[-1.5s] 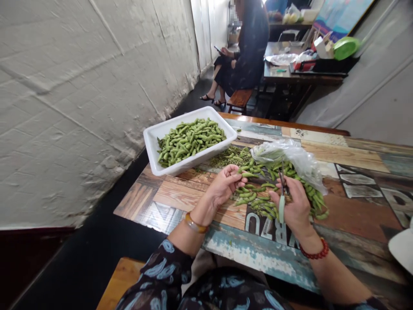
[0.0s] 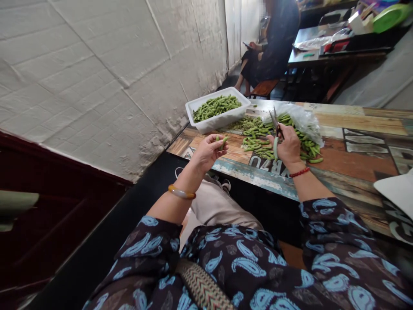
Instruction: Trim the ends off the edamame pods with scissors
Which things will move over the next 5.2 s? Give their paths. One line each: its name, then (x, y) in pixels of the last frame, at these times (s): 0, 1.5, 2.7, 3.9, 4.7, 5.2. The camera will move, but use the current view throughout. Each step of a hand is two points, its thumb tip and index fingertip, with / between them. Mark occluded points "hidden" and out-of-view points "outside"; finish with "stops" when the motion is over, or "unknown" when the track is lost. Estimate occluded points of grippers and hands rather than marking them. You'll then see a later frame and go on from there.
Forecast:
scissors with pale green handles: (277, 129) (283, 132) (276, 135) (272, 141) stops
green edamame pod: (221, 139) (260, 121) (262, 130) (262, 135) (259, 131) (259, 133)
left hand: (226, 140)/(222, 138) (265, 123)/(262, 124) (265, 130)/(267, 136) (267, 135)/(270, 137) (261, 128)/(262, 132) (263, 132)/(264, 135)
right hand: (269, 135)/(275, 124) (272, 134)/(276, 125) (269, 144)/(272, 128) (267, 148)/(267, 134) (264, 147)/(267, 129) (263, 149)/(266, 130)

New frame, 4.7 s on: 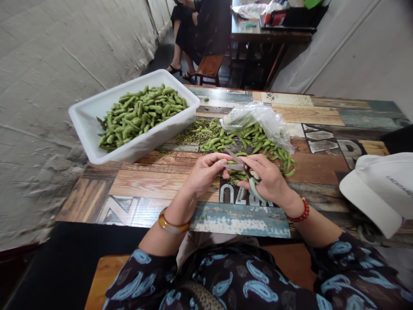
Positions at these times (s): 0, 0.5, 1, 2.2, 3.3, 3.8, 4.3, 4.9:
green edamame pod: (228, 164) (228, 167) (229, 161) (224, 159) (222, 161) (222, 160) (223, 162) (201, 149)
left hand: (230, 162)/(231, 161) (236, 169)/(235, 166) (231, 164)/(230, 163) (229, 163)/(230, 158) (232, 164)/(227, 164) (230, 162)/(224, 160) (233, 166)/(228, 163) (201, 147)/(197, 148)

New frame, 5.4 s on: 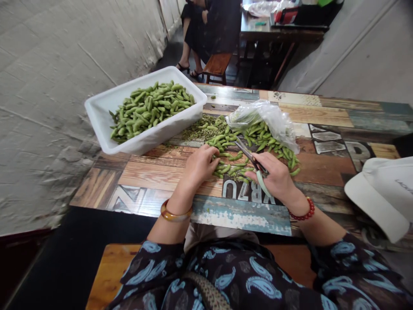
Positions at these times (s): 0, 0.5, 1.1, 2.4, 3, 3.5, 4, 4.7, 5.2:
green edamame pod: (216, 158) (220, 160) (225, 161) (226, 160) (223, 156) (224, 159) (217, 150) hidden hidden
left hand: (218, 158)/(220, 157) (221, 160)/(222, 164) (236, 164)/(237, 164) (238, 165)/(236, 164) (231, 155)/(223, 156) (234, 160)/(227, 160) (220, 151)/(215, 150) (210, 158)/(208, 159) (227, 155)/(223, 153)

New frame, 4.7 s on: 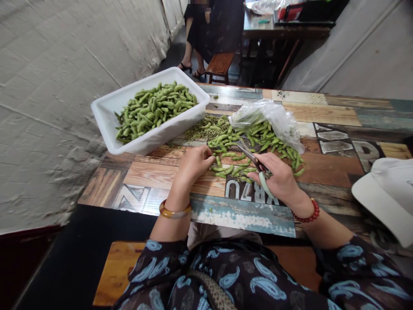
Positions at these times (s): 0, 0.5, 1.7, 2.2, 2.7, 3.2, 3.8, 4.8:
scissors with pale green handles: (257, 164) (254, 164) (249, 168) (253, 163) (253, 164) (252, 165) (255, 166) (259, 165)
green edamame pod: (216, 158) (222, 153) (228, 162) (225, 152) (228, 160) (227, 159) (223, 155) hidden
left hand: (212, 158)/(211, 159) (229, 155)/(226, 153) (243, 166)/(241, 167) (232, 155)/(225, 153) (240, 164)/(232, 161) (240, 164)/(233, 162) (229, 155)/(225, 154) (216, 174)/(218, 172)
right hand: (248, 175)/(250, 156) (247, 176)/(247, 156) (244, 181)/(242, 161) (244, 179)/(246, 154) (242, 180)/(244, 155) (242, 183)/(244, 158) (245, 179)/(246, 158) (250, 178)/(251, 157)

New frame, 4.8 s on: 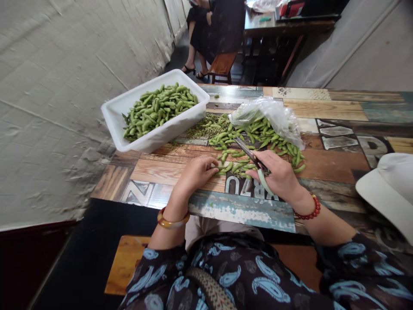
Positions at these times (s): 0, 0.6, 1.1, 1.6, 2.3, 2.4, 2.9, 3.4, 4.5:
scissors with pale green handles: (256, 161) (262, 158) (267, 148) (259, 153) (260, 158) (261, 154) (261, 150) (259, 152) (260, 154)
green edamame pod: (218, 167) (228, 163) (242, 140) (241, 148) (239, 147) (239, 147) (234, 141) (238, 147) (238, 147)
left hand: (216, 170)/(218, 169) (242, 167)/(236, 161) (257, 144)/(251, 140) (253, 149)/(251, 151) (251, 151)/(245, 154) (249, 149)/(242, 151) (240, 140)/(240, 137) (249, 145)/(245, 149) (250, 144)/(245, 150)
right hand: (247, 173)/(248, 153) (250, 172)/(254, 149) (255, 166)/(258, 142) (250, 170)/(252, 144) (253, 168)/(251, 150) (254, 165)/(254, 148) (252, 165)/(255, 144) (252, 164)/(253, 144) (252, 166)/(252, 147)

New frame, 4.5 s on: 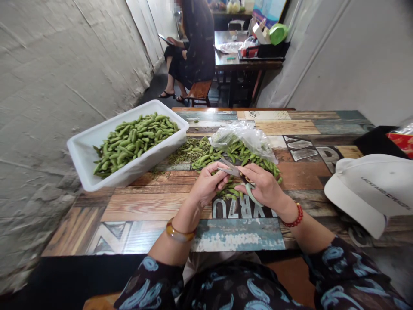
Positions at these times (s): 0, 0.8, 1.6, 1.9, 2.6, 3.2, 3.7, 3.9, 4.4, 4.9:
green edamame pod: hidden (229, 175) (216, 168) (216, 168) (221, 172) (217, 169) (219, 171) (220, 173) (218, 165) hidden
left hand: (231, 170)/(228, 174) (231, 179)/(230, 181) (226, 168)/(225, 170) (227, 168)/(224, 168) (232, 173)/(233, 174) (228, 170)/(224, 170) (230, 171)/(223, 170) (233, 174)/(226, 172) (222, 166)/(222, 162) (224, 170)/(226, 172)
right hand: (237, 188)/(234, 170) (239, 180)/(240, 165) (240, 180)/(241, 165) (238, 184)/(237, 168) (236, 190)/(234, 171) (237, 186)/(237, 169) (235, 188)/(234, 168) (235, 190)/(234, 169) (237, 185)/(237, 168) (238, 183)/(238, 166)

